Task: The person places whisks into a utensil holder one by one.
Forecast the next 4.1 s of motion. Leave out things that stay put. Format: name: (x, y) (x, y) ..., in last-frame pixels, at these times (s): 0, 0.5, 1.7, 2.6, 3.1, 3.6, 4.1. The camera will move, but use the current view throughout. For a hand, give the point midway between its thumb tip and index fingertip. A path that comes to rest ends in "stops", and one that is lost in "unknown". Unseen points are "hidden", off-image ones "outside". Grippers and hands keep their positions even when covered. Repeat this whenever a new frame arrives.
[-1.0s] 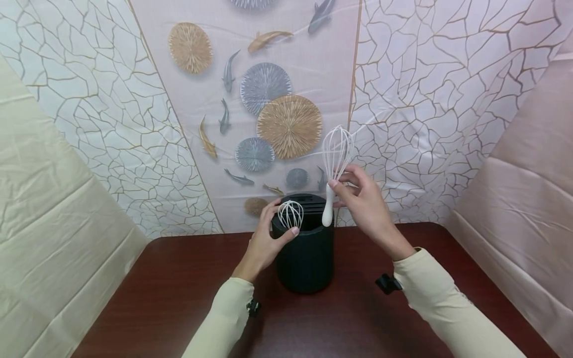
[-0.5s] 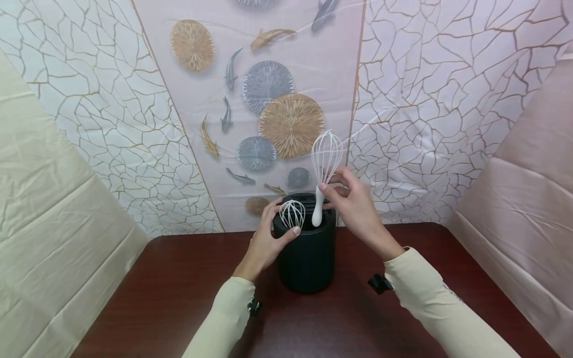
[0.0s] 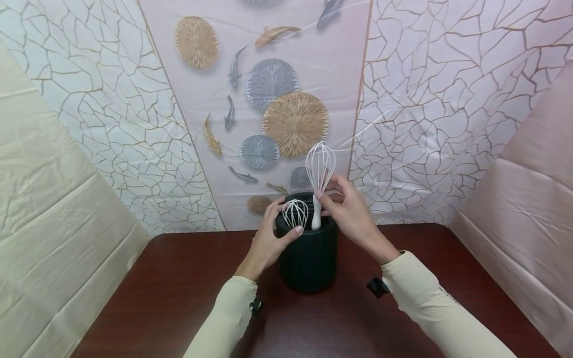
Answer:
white wire whisk: (320, 176) (320, 184) (324, 201) (323, 210) (322, 213) (319, 215) (316, 217)
right hand: (322, 187) (323, 195) (330, 203) (323, 205) (322, 205) (320, 209) (330, 217)

